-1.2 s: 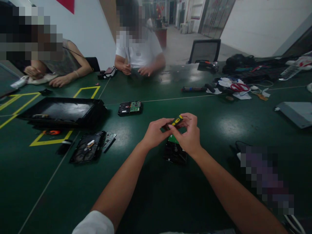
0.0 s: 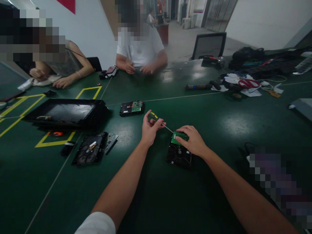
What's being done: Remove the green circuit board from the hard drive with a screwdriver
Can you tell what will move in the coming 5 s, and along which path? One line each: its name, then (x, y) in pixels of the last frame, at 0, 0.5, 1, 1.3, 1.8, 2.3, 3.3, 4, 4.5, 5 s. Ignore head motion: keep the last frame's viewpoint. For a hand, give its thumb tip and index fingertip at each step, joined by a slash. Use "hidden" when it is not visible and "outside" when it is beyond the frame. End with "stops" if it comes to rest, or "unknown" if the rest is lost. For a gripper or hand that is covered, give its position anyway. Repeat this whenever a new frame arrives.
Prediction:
yellow and black screwdriver: (160, 122) (162, 119) (163, 120) (164, 118) (165, 120) (166, 118) (167, 120) stops
left hand: (162, 119)/(152, 110) (165, 118)/(153, 104) (167, 117)/(158, 102) (168, 118)/(161, 103) (168, 120)/(162, 105) (169, 121)/(165, 106) (169, 120)/(169, 110) (168, 119)/(168, 110) (169, 120)/(168, 110) (170, 122)/(172, 112)

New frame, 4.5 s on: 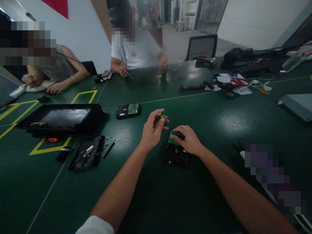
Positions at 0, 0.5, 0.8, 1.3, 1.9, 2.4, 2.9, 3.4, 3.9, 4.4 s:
yellow and black screwdriver: (162, 120) (164, 121) (164, 121) (167, 120) (167, 121) (169, 122) (167, 122) stops
left hand: (164, 120)/(163, 110) (165, 122)/(166, 112) (166, 121)/(167, 112) (167, 112)/(169, 111) (169, 112)/(169, 114) (172, 113)/(173, 113) (167, 111)/(170, 114) (170, 112)/(172, 114) (166, 111)/(168, 114) (168, 111)/(171, 114)

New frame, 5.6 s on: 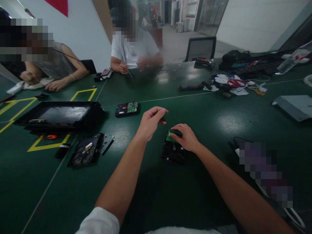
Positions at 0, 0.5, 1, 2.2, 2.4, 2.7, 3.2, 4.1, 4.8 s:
yellow and black screwdriver: (162, 120) (163, 119) (163, 119) (165, 120) (165, 119) (164, 119) (165, 120) (164, 118) (158, 113)
black hard drive with green circuit board: (174, 146) (174, 145) (174, 146) (175, 145) (174, 145) (174, 146) (174, 145) (173, 143) (171, 137)
left hand: (166, 109)/(167, 112) (164, 109)/(166, 112) (163, 110)/(165, 111) (166, 111)/(168, 114) (166, 112)/(169, 111) (164, 111)/(168, 112) (167, 110)/(170, 113) (166, 109)/(169, 111) (158, 106)/(161, 103)
right hand: (171, 134)/(171, 130) (171, 134)/(171, 130) (172, 133)/(171, 130) (172, 134)/(171, 130) (172, 134)/(171, 130) (172, 134)/(171, 130) (172, 133)/(171, 130) (170, 130)/(170, 128) (169, 125)/(168, 123)

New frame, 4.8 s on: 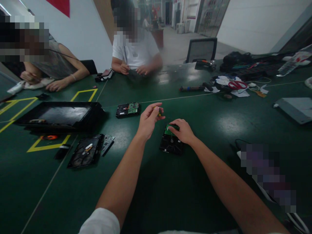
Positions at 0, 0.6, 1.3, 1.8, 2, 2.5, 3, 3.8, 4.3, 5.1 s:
left hand: (159, 107)/(162, 104) (162, 108)/(164, 103) (166, 103)/(167, 106) (162, 102)/(164, 105) (164, 101)/(165, 105) (163, 101)/(164, 105) (165, 103)/(164, 105) (163, 101)/(166, 105) (165, 102)/(166, 106) (165, 104)/(164, 106)

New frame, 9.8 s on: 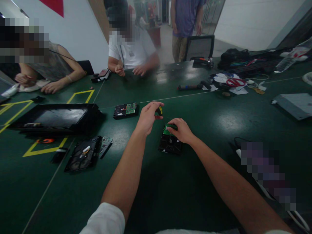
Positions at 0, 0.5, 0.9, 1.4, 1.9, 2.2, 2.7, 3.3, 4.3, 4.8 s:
left hand: (159, 103)/(163, 106) (163, 103)/(165, 105) (161, 103)/(161, 104) (160, 105)/(163, 105) (165, 104)/(167, 106) (163, 103)/(161, 105) (162, 104)/(164, 106) (167, 105)/(168, 108) (161, 104)/(163, 106) (164, 105)/(167, 107)

